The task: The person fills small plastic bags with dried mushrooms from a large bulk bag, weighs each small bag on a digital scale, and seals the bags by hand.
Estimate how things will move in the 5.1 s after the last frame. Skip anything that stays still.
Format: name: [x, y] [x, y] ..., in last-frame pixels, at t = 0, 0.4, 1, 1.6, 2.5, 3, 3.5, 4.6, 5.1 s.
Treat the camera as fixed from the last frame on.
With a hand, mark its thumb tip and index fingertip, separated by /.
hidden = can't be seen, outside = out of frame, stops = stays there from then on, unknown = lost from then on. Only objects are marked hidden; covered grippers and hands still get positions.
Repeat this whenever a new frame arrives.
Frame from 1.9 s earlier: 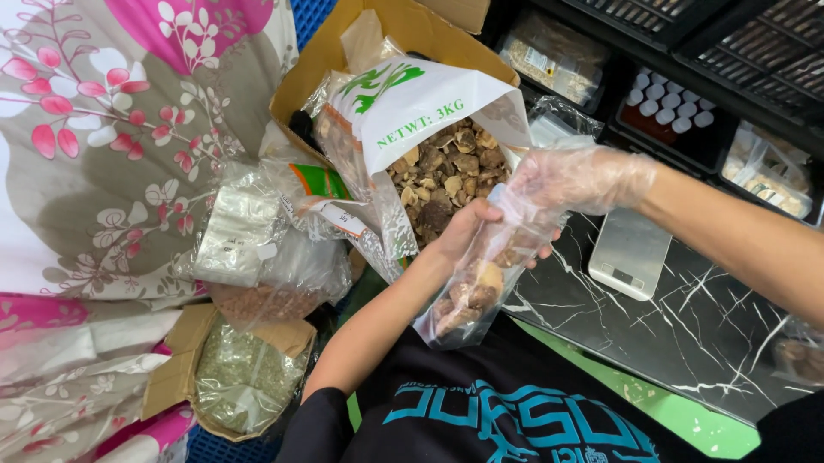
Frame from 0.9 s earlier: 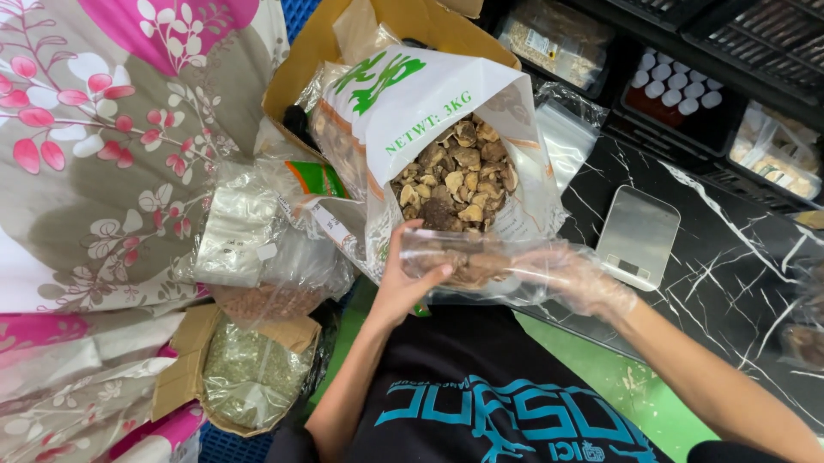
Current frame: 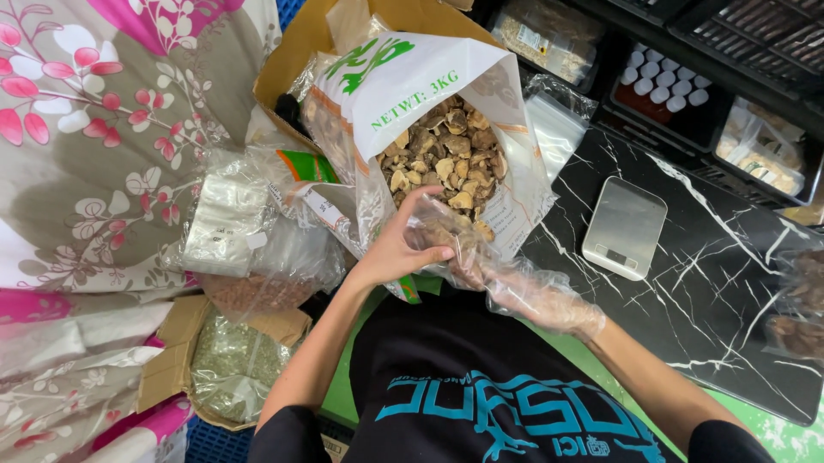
small clear zip bag of dried mushrooms: [457, 244] [474, 243] [491, 236] [481, 229] [453, 212] [438, 222] [429, 209] [463, 189] [470, 175]
dried mushroom pieces: hidden hidden hidden hidden hidden hidden hidden [506, 157] [465, 162]
left hand: [454, 254]/[440, 185] [476, 251]/[470, 181] [492, 248]/[480, 153] [471, 240]/[445, 144] [504, 280]/[512, 194] [473, 251]/[427, 164] [468, 238]/[418, 149] [495, 223]/[444, 124] [501, 201]/[462, 109]
right hand: [508, 295]/[476, 283] [492, 295]/[466, 277] [510, 266]/[505, 270] [516, 263]/[500, 249] [459, 244]/[472, 246] [458, 140]/[454, 133] [493, 167]/[486, 165] [493, 169]/[491, 144] [474, 170]/[463, 155]

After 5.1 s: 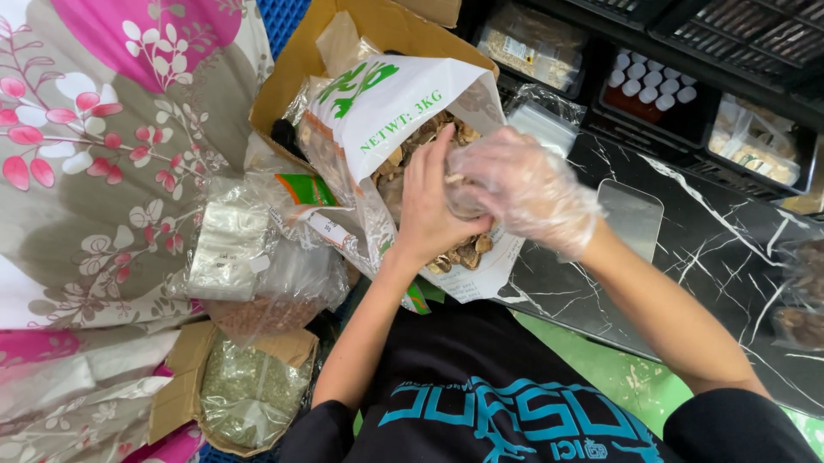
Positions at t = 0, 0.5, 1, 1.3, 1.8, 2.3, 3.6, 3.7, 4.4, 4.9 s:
small clear zip bag of dried mushrooms: [463, 190] [432, 192] [438, 193] [437, 191] [442, 211] [414, 191] [433, 186] [436, 187] [490, 177] [610, 207]
left hand: [496, 214]/[451, 128] [521, 205]/[541, 183] [530, 201]/[552, 180] [527, 209]/[553, 192] [518, 222]/[538, 194] [456, 214]/[379, 139] [525, 210]/[530, 149] [521, 215]/[535, 155] [527, 194]/[495, 110] [614, 252]/[613, 164]
right hand: [467, 186]/[455, 173] [487, 202]/[489, 196] [475, 164]/[491, 166] [470, 174]/[477, 172] [477, 208]/[464, 208] [462, 129]/[435, 120] [504, 198]/[484, 188] [496, 194]/[476, 187] [508, 171]/[492, 171] [678, 209]/[669, 199]

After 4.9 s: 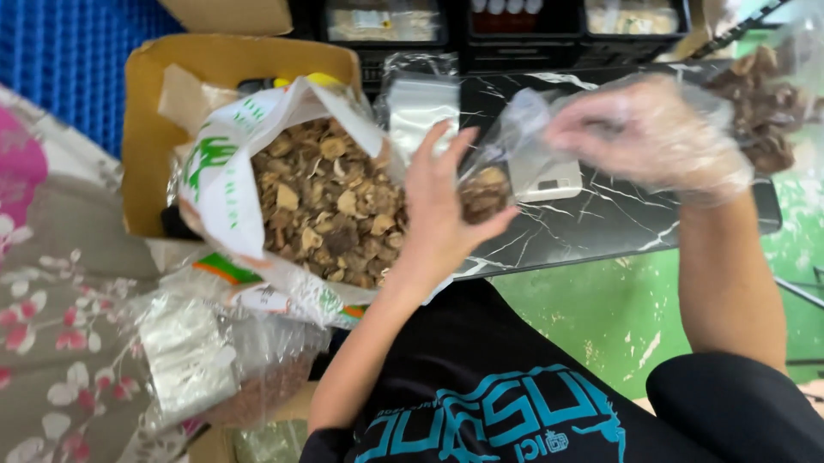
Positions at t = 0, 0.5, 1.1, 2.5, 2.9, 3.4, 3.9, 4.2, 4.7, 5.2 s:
small clear zip bag of dried mushrooms: [492, 174] [571, 130] [573, 127] [573, 127] [573, 127] [576, 130] [512, 205] [374, 283] [338, 320] [402, 243]
left hand: [516, 213]/[471, 134] [373, 250]/[359, 222] [356, 277]/[345, 251] [317, 272]/[306, 252] [322, 266]/[311, 248] [335, 257]/[325, 239] [513, 289]/[452, 203] [426, 281]/[340, 261] [381, 337]/[243, 294] [439, 282]/[345, 225]
right hand: [549, 150]/[539, 141] [604, 112]/[599, 108] [356, 210]/[350, 200] [338, 248]/[328, 224] [404, 213]/[399, 196] [619, 109]/[629, 87] [534, 208]/[541, 202] [398, 266]/[370, 234] [327, 176]/[331, 167] [393, 262]/[349, 235]

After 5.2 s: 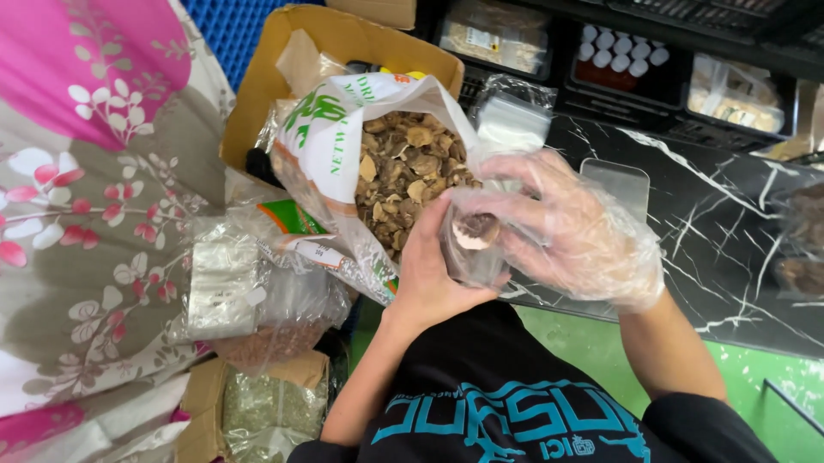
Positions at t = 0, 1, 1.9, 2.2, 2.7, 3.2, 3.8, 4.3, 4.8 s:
small clear zip bag of dried mushrooms: [474, 238] [625, 192] [648, 190] stops
left hand: [506, 280]/[445, 197] [436, 221]/[446, 149] [440, 202]/[453, 172] [496, 204]/[506, 182] [504, 204]/[511, 186] [591, 186]/[597, 170] [624, 211]/[629, 199] [496, 250]/[493, 238] [389, 268]/[388, 256]
right hand: [492, 237]/[463, 200] [695, 181]/[693, 183] [791, 197]/[760, 199] [744, 212]/[724, 221] [755, 225]/[735, 232] [751, 224]/[740, 227] [731, 227]/[715, 239] [525, 241]/[501, 236] [417, 182]/[404, 175]

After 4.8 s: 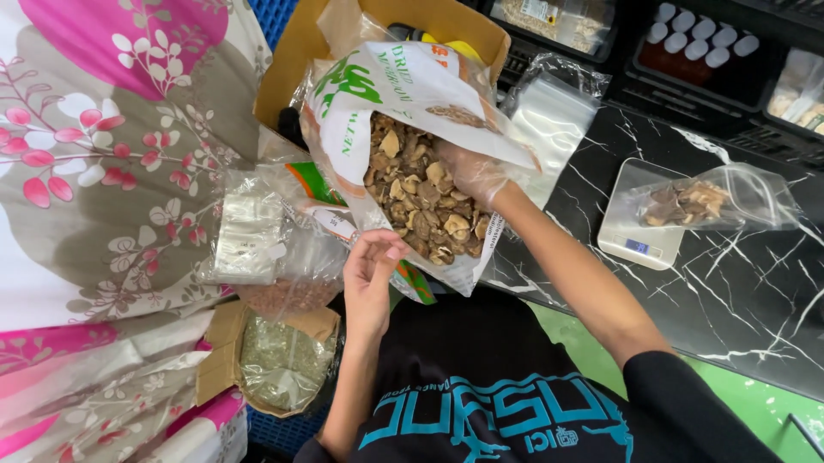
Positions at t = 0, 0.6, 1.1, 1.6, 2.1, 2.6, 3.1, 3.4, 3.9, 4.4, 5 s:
small clear zip bag of dried mushrooms: [695, 202] [695, 202] [695, 202] [695, 202] [695, 202] [695, 202] [666, 208] [694, 220] [725, 222] [721, 221] [762, 219]
left hand: [395, 249]/[397, 237] [374, 234]/[377, 221] [471, 222]/[475, 214] [568, 239]/[571, 230] [599, 249]/[603, 241] [598, 253]/[603, 245] [683, 239]/[664, 171] [767, 276]/[739, 184] [772, 185]/[791, 157] [804, 174]/[803, 167] outside
right hand: [444, 162]/[431, 153] [382, 194]/[389, 191] [760, 171]/[759, 171] [820, 208]/outside outside [778, 248]/[795, 239] [763, 204]/[743, 198] [787, 215]/[796, 199] outside outside outside

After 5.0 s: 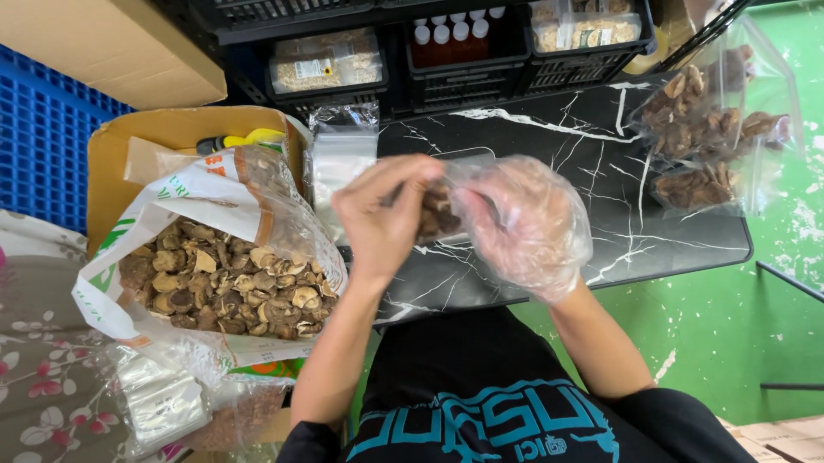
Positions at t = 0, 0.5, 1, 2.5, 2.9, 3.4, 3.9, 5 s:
small clear zip bag of dried mushrooms: [440, 203] [475, 191] [473, 172] [595, 130] [631, 137] [580, 171] [753, 266] [766, 181]
empty clear zip bag: hidden hidden hidden [350, 171] [351, 176] [353, 178] [361, 186] [519, 187]
left hand: [435, 163]/[438, 165] [445, 164]/[446, 157] [436, 186]/[424, 153] [379, 217]/[372, 214] [378, 216]/[378, 217] [379, 218]/[376, 219] [346, 210]/[343, 211] [506, 235]/[501, 242]
right hand: [455, 191]/[454, 192] [514, 162]/[516, 166] [523, 176]/[548, 136] [640, 107]/[630, 116] [651, 135]/[710, 85] [575, 181]/[571, 146] [711, 236]/[751, 247] [568, 216]/[542, 199]

